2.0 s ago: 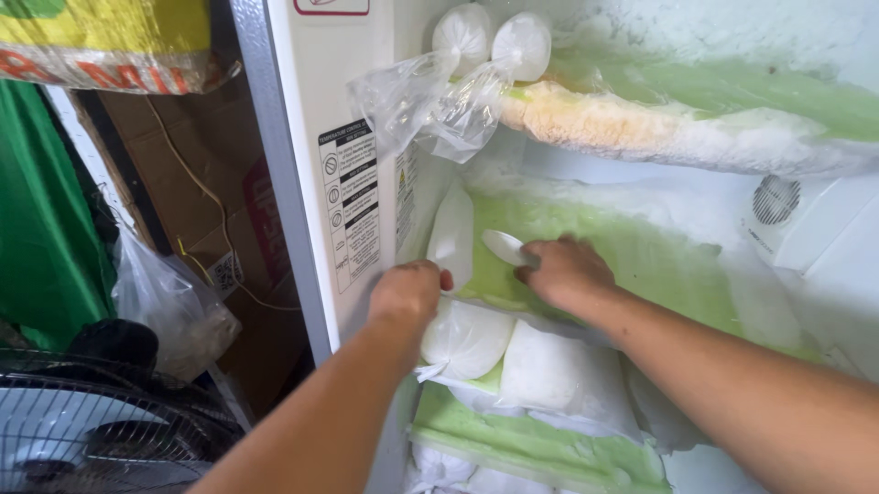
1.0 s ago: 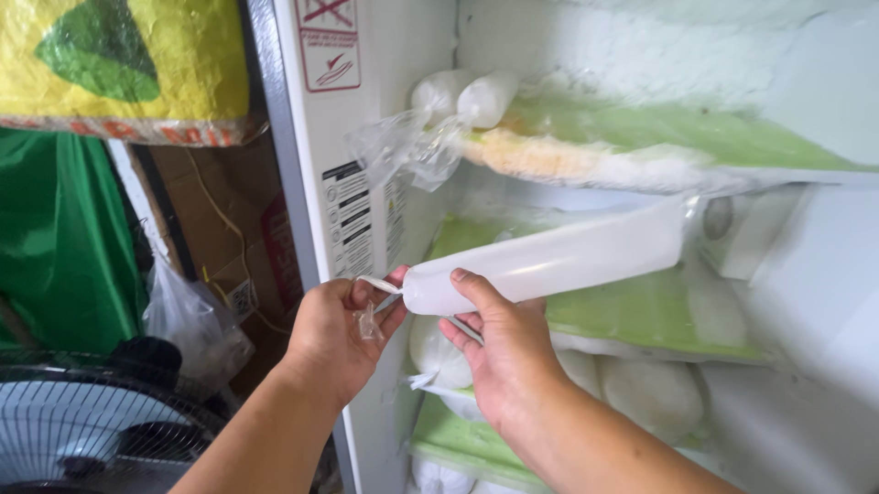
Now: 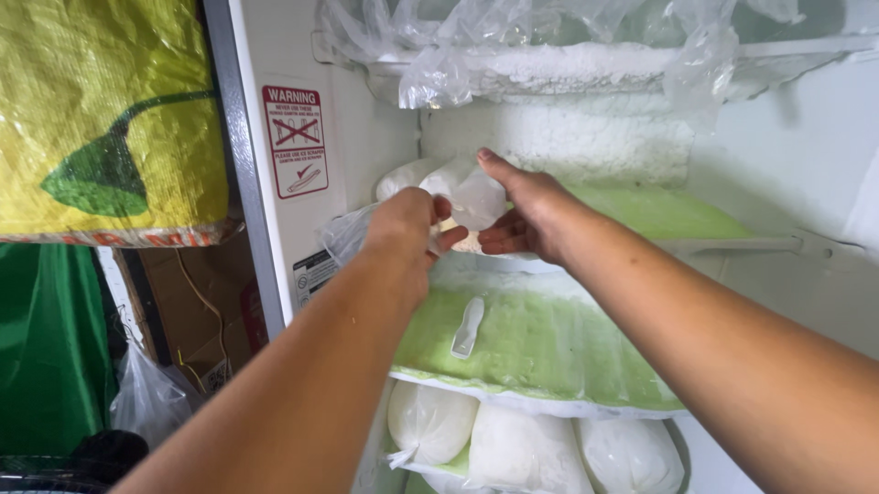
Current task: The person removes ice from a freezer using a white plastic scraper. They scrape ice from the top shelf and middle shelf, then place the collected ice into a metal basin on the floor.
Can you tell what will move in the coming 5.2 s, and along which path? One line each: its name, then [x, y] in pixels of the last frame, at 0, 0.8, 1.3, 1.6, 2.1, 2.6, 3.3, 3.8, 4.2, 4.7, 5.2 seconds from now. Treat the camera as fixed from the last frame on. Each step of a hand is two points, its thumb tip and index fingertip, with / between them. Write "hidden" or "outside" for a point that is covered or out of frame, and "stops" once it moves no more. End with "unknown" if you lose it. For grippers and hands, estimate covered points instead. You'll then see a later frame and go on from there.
long frozen white ice bag: [479, 193] [490, 173] [478, 197] stops
white plastic ice scraper: [468, 327] [468, 327] [468, 327] [468, 327] [467, 338] [466, 338] [466, 341] [473, 347] [498, 350] [518, 311] [610, 225]
left hand: [427, 212]/[442, 207] [456, 209]/[475, 209] [421, 269]/[446, 283] [447, 336]/[448, 328] [459, 384]/[456, 356] [456, 378]/[453, 361] [465, 369]/[458, 363] [451, 349]/[443, 354] [450, 336]/[447, 334] [437, 271]/[435, 285] [441, 283]/[456, 288]
right hand: [483, 155]/[490, 199] [478, 194]/[509, 179] [476, 254]/[476, 246] [469, 345]/[465, 331] [492, 400]/[492, 377] [498, 406]/[498, 385] [498, 410]/[498, 390] [501, 398]/[501, 388] [523, 358]/[558, 319] [565, 339]/[572, 313] [631, 245]/[655, 249]

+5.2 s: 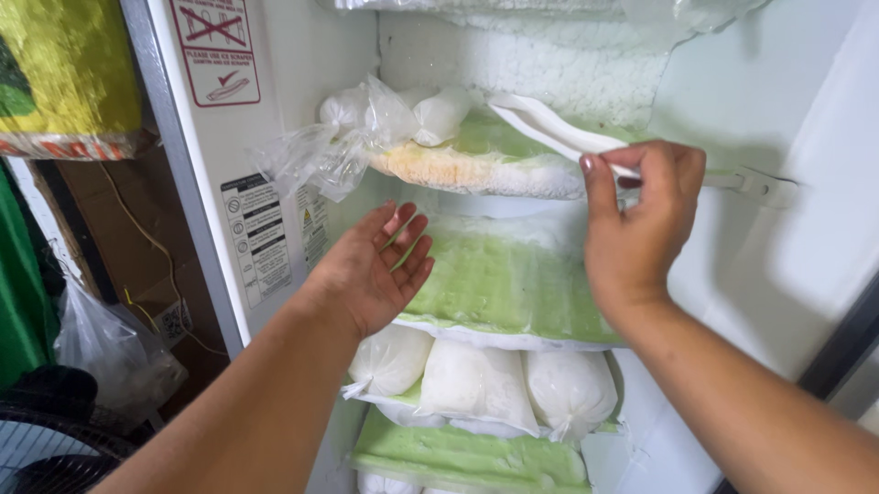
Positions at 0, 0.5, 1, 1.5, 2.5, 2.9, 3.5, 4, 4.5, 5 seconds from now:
white plastic ice scraper: [563, 134] [516, 138] [474, 132] stops
left hand: [394, 205]/[410, 212] [389, 228]/[403, 235] [391, 234]/[403, 241] [382, 246]/[392, 256] [345, 283]/[363, 287] [324, 300]/[345, 300] [302, 325]/[323, 326] [309, 304]/[332, 306] [298, 293]/[319, 294] [313, 287]/[336, 291]
right hand: [586, 165]/[609, 169] [527, 139]/[532, 132] [510, 158]/[518, 128] [517, 189]/[517, 163] [462, 191]/[465, 156] [432, 238]/[430, 190] [448, 291]/[444, 264] [424, 331]/[419, 324] [381, 329]/[381, 327] [376, 326]/[378, 326]

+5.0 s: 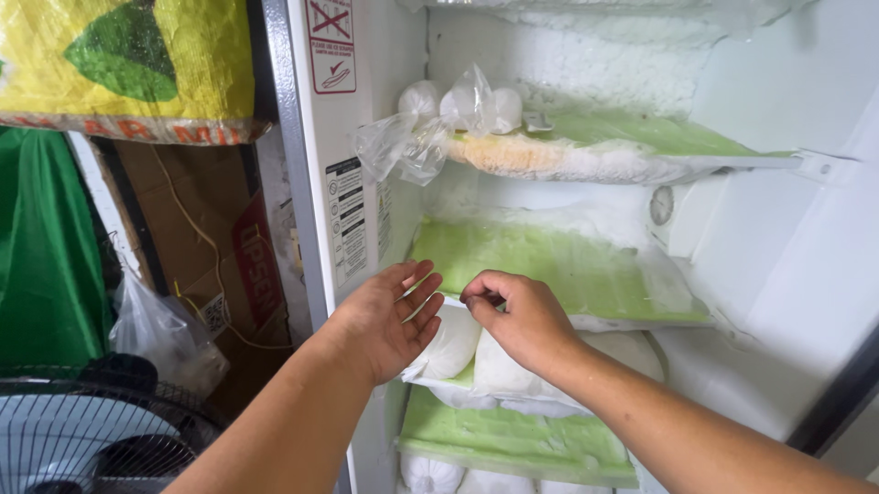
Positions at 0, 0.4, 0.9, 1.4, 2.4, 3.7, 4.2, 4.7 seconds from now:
left hand: [412, 264]/[428, 269] [412, 267]/[429, 271] [406, 366]/[422, 362] [401, 461]/[419, 454] outside outside outside outside
right hand: [470, 301]/[468, 302] [462, 304]/[460, 305] [444, 394]/[440, 391] [453, 475]/[440, 468] outside outside outside outside

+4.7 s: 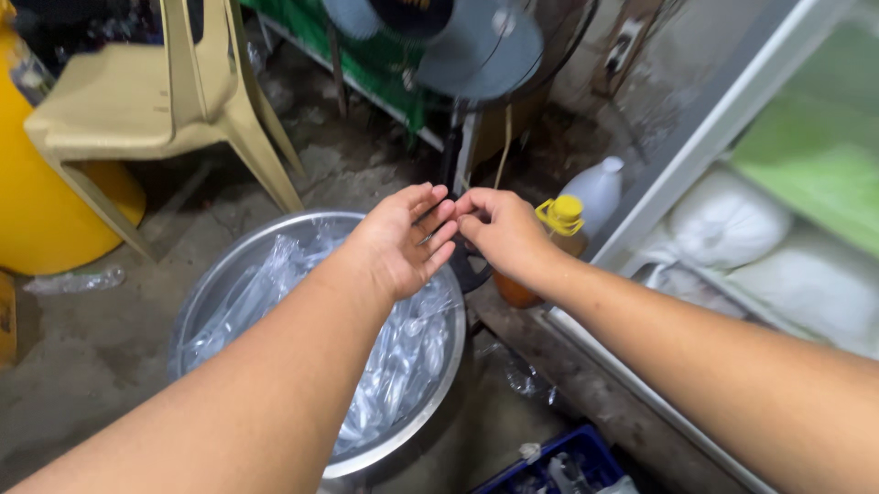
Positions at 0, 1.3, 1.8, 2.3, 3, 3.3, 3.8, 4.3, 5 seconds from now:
clear water-filled tube bag: hidden [423, 325] [401, 318] [454, 265] outside outside outside hidden outside
left hand: [426, 186]/[446, 191] [379, 288]/[391, 290] [383, 304]/[378, 333] [425, 242]/[446, 268] [783, 127]/[758, 164] outside outside outside outside
right hand: [463, 221]/[458, 222] [436, 326]/[423, 306] [405, 324]/[403, 325] [469, 256]/[478, 262] outside outside outside outside outside

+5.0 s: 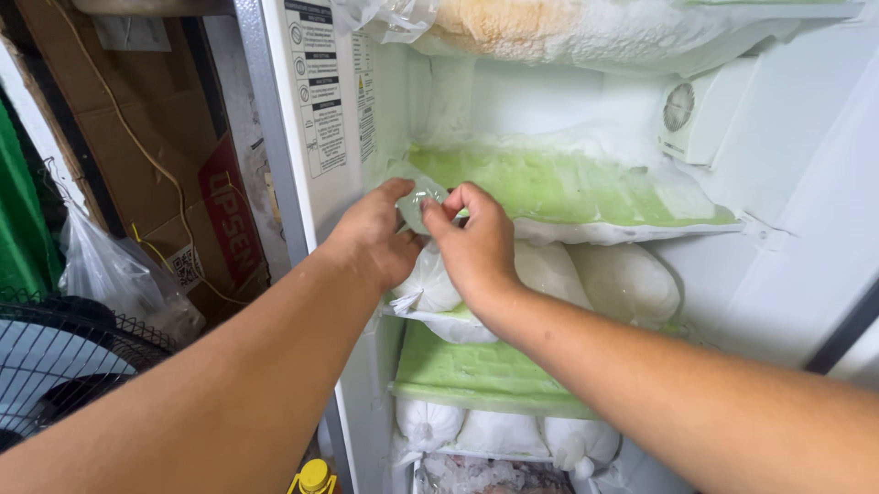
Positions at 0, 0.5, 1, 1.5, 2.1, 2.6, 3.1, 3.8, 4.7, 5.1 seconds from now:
clear water-filled tube bag: [420, 199] [412, 184] [396, 178] [381, 198] hidden hidden hidden hidden hidden hidden
left hand: [409, 180]/[410, 203] [399, 165]/[396, 181] [384, 194]/[391, 207] [336, 277]/[371, 285] [232, 458]/[276, 452] outside outside outside outside outside
right hand: [424, 206]/[449, 223] [412, 195]/[432, 189] [405, 227]/[408, 181] [379, 299]/[372, 253] [300, 471]/[285, 442] outside outside outside outside outside

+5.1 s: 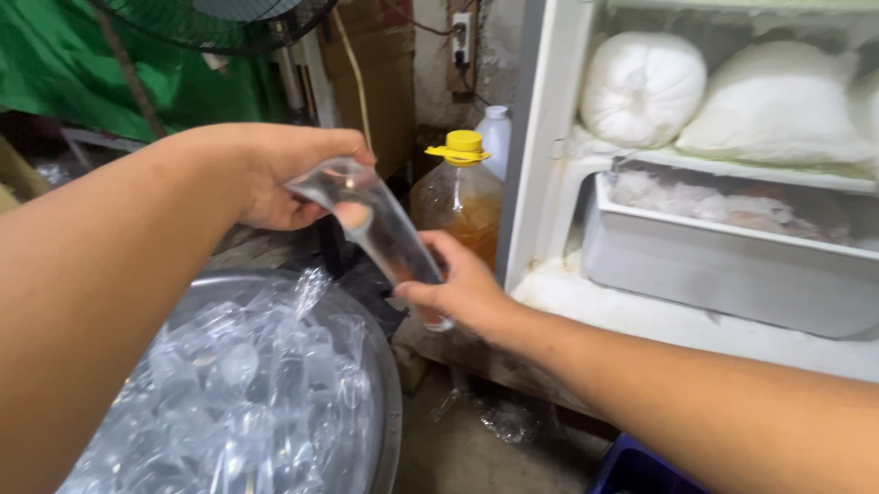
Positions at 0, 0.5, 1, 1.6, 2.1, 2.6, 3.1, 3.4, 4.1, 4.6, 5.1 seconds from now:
clear water-filled tube bag: [380, 235] [550, 187] [649, 96] outside outside outside outside outside outside hidden hidden
left hand: [371, 157]/[358, 178] [514, 113]/[523, 149] [654, 155]/[600, 115] outside outside outside outside outside/[574, 41] [391, 84]/[440, 118] [251, 255]/[305, 269] [216, 361]/[272, 368]
right hand: [397, 296]/[406, 247] [540, 228]/[553, 213] [655, 41]/[651, 60] outside outside outside [650, 14]/outside [621, 32]/outside [585, 25]/outside [367, 285]/[362, 279] [337, 377]/[338, 373]

